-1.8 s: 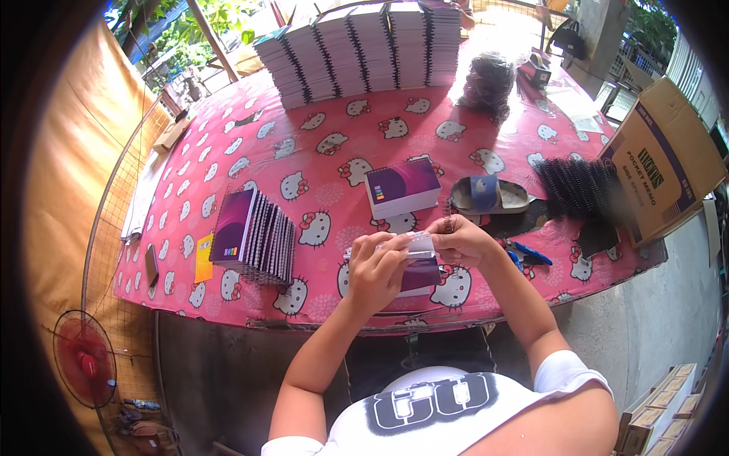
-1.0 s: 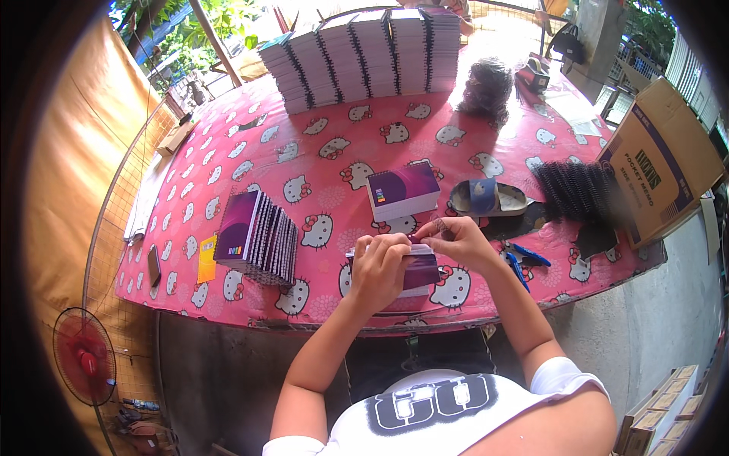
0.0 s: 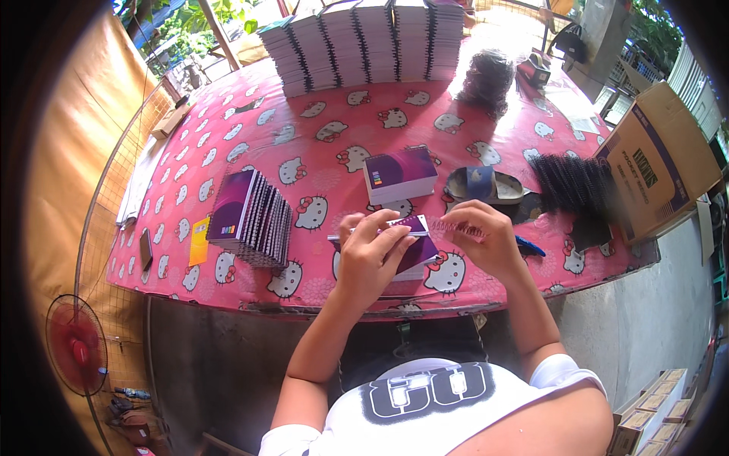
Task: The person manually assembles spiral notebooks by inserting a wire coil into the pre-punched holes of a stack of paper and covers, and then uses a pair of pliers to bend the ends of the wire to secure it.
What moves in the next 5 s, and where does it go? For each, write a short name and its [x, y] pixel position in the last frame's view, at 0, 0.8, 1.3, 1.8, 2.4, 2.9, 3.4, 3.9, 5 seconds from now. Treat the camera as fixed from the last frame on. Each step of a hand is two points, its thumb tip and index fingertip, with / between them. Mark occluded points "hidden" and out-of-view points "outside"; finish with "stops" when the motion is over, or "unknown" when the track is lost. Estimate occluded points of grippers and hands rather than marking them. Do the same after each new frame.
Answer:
purple notebook: [399, 245] [399, 242] [397, 241] [395, 241] [395, 242] [396, 243] [400, 242] [401, 252] [380, 220]
black spiral coil: [458, 229] [447, 221] [444, 227] [436, 224] [433, 223] [444, 229] [454, 234] [445, 236] [391, 208]
slide sandal with blue strap: [484, 186] [484, 186] [484, 186] [484, 186] [484, 186] [484, 186] [480, 156] [485, 181] [476, 176]
left hand: [409, 242]/[405, 232] [408, 234]/[404, 215] [406, 231]/[403, 210] [399, 235]/[396, 218] [398, 235]/[400, 216] [404, 239]/[399, 225] [420, 239]/[408, 225] [404, 232]/[389, 214] [380, 223]/[365, 218]
right hand: [447, 233]/[445, 213] [430, 226]/[428, 215] [430, 225]/[424, 216] [415, 231]/[422, 213] [418, 229]/[421, 218] [414, 231]/[419, 226] [489, 186]/[493, 162] [466, 212]/[455, 188] [493, 208]/[504, 186]

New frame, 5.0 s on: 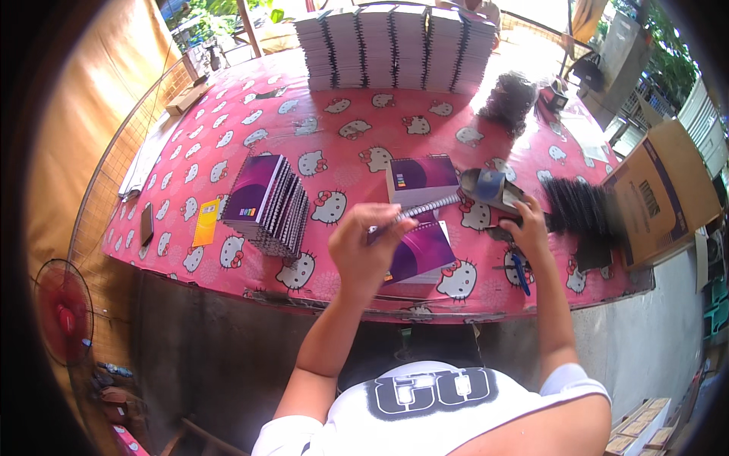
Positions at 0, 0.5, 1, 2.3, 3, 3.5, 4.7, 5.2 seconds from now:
purple notebook: [412, 219] [404, 229] [404, 226] [251, 183] stops
purple notebook: [419, 252] [419, 252] [419, 252] [419, 251] [427, 240] [427, 240] [414, 252] [408, 240]
black spiral coil: [421, 210] [424, 227] [421, 222] hidden hidden hidden hidden hidden
blue-handled pliers: [519, 270] [454, 275] [436, 287] [515, 265] stops
white paper scrap: hidden hidden hidden hidden [377, 247] [381, 240] [402, 212] hidden
left hand: [407, 222]/[395, 216] [418, 251]/[409, 251] [413, 253]/[403, 251] [358, 221]/[356, 196] [351, 251]/[351, 236] [353, 255]/[352, 241] [405, 273]/[395, 265] [382, 246]/[377, 231]
right hand: [504, 223]/[517, 203] [447, 289]/[454, 259] [440, 267]/[419, 275] [445, 236]/[450, 225] [391, 280]/[368, 263] [393, 279]/[378, 269] [430, 218]/[424, 208] [450, 236]/[462, 204]

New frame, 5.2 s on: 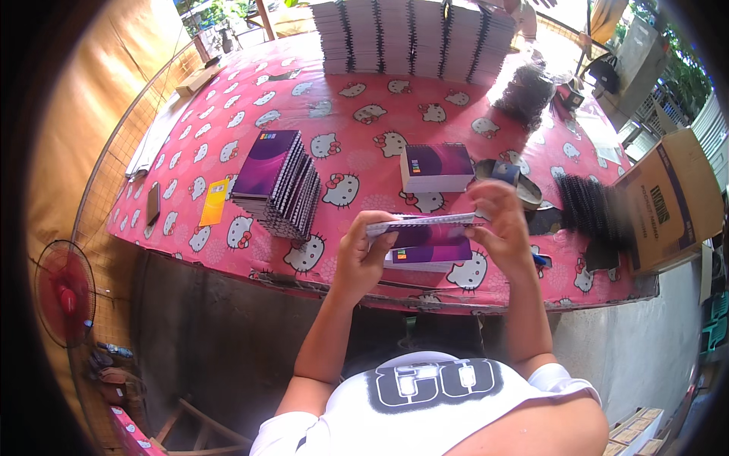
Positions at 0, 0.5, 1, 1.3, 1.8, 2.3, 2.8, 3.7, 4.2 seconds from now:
purple notebook: [421, 227] [416, 229] [435, 225] [426, 228] [428, 228] [428, 233] [429, 234] [433, 236] [439, 235]
black spiral coil: hidden hidden hidden [484, 231] [489, 221] hidden hidden [497, 243] [483, 234]
slide sandal with blue strap: [510, 182] [510, 182] [510, 182] [510, 182] [510, 182] [510, 182] [510, 182] [508, 180] [524, 169]
left hand: [395, 232]/[391, 216] [418, 232]/[415, 195] [445, 225]/[443, 218] [444, 233]/[438, 221] [450, 232]/[440, 222] [444, 238]/[439, 225] [443, 239]/[440, 225] [451, 241]/[448, 226] [458, 233]/[448, 217]
right hand: [463, 226]/[477, 194] [425, 239]/[436, 221] [570, 194]/[573, 189] [477, 237]/[475, 220] [477, 231]/[478, 217] [465, 235]/[468, 229] [454, 233]/[464, 229] [518, 191]/[530, 179] [518, 195]/[529, 181]

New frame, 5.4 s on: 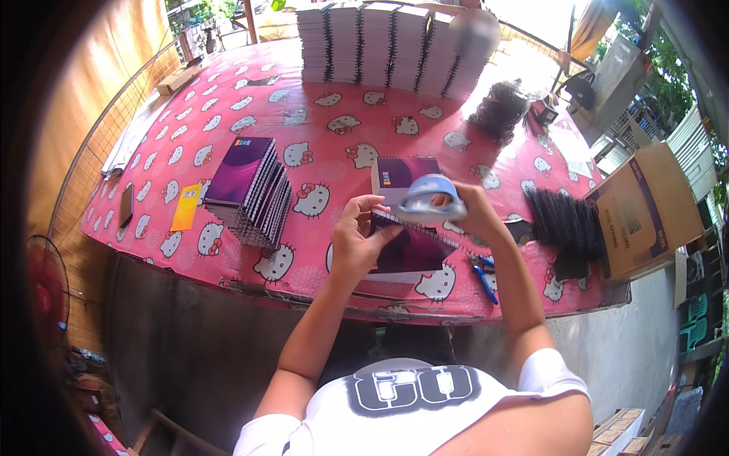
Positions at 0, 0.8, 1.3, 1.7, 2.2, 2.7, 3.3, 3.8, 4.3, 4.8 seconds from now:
purple notebook: [410, 245] [378, 253] [394, 243] [396, 241] [257, 155] [239, 171] stops
purple notebook: [423, 260] [423, 260] [423, 260] [423, 260] [423, 260] [417, 252] [395, 243] [418, 235] [402, 243] [395, 243]
black spiral coil: [417, 227] [383, 246] [420, 243] [420, 240] [233, 125] hidden hidden hidden hidden hidden
black spiral coil: hidden hidden hidden hidden hidden hidden hidden hidden [454, 243] [436, 247]
slide sandal with blue strap: [431, 201] [479, 207] stops
blue-handled pliers: [484, 274] [485, 275] [482, 273] [438, 285] [486, 261] [494, 275] stops
left hand: [395, 227]/[382, 203] [366, 280]/[351, 280] [409, 276]/[409, 267] [404, 273]/[406, 265] [204, 164]/[201, 179] [210, 176]/[197, 181] [383, 251]/[382, 217] [410, 242]/[409, 235] [412, 251]/[407, 238] [409, 252]/[406, 229]
right hand: [442, 226]/[437, 209] [494, 282]/[511, 272] [478, 286]/[494, 262] [434, 304]/[439, 276] [480, 277]/[491, 260] [430, 249]/[441, 240] [394, 257]/[411, 243] [533, 212]/[541, 210] [443, 249]/[444, 235] [426, 254]/[434, 241]

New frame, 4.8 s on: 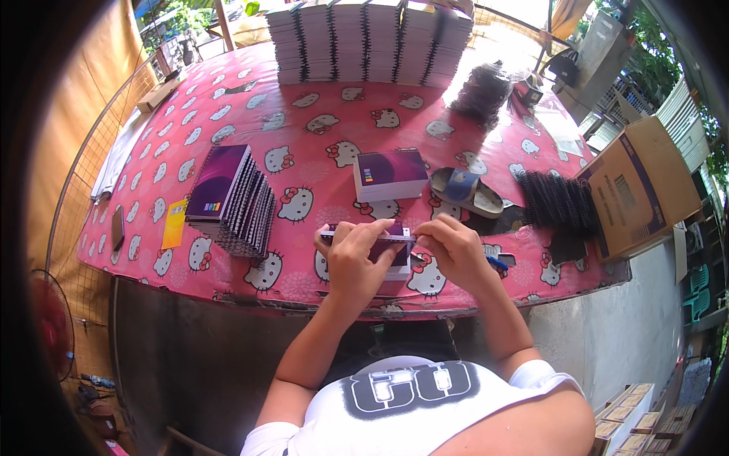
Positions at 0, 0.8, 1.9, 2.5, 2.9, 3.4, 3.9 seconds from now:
purple notebook: [374, 242] [372, 246] [389, 243] [389, 246] [375, 225] [368, 235] [376, 240]
black spiral coil: [424, 238] hidden [427, 241] [399, 233] [388, 211] [389, 232] [392, 241]
slide sandal with blue strap: [466, 192] [466, 192] [455, 211] [429, 201] [470, 198] stops
blue-handled pliers: [496, 263] [496, 263] [496, 263] [496, 263] [496, 263] [417, 276] [405, 295]
left hand: [397, 246]/[391, 222] [400, 248]/[390, 236] [407, 246]/[394, 228] [365, 238]/[358, 217] [376, 244]/[365, 235] [382, 266]/[378, 256] [375, 266]/[377, 260]
right hand: [414, 247]/[421, 232] [405, 244]/[410, 242] [447, 215]/[450, 196] [432, 210]/[426, 188] [482, 228]/[498, 204] [414, 292]/[419, 258] [414, 291]/[401, 291]

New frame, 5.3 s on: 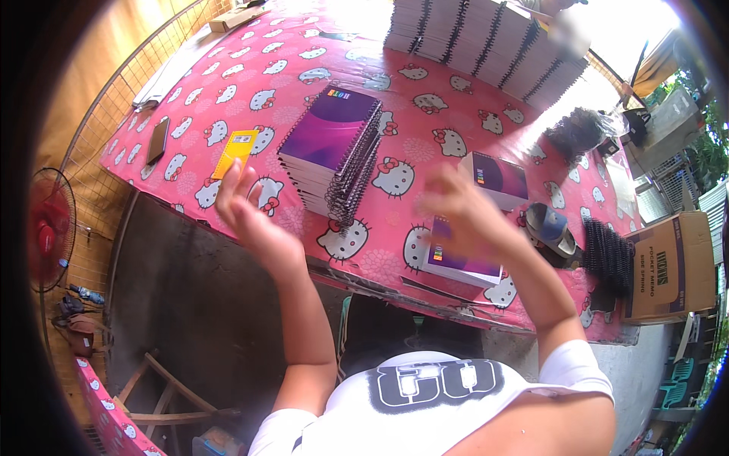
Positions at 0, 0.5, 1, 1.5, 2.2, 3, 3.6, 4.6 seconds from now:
purple notebook: [465, 253] [465, 253] [490, 251] [507, 250] [524, 255] [520, 254] stops
black spiral coil: hidden hidden hidden hidden hidden hidden [590, 226] [523, 259]
left hand: [228, 198]/[232, 170] [398, 251]/[394, 218] [413, 238]/[414, 221] [447, 230]/[447, 188] [480, 253]/[484, 239] [486, 248]/[487, 237] [491, 247]/[491, 237] [491, 256]/[489, 241]
right hand: [425, 234]/[418, 213] [437, 266]/[426, 254] [438, 259]/[431, 249] [508, 247]/[524, 223] [547, 220]/[554, 213] [576, 230]/[584, 231] [592, 231]/[596, 226] [508, 264]/[510, 245]

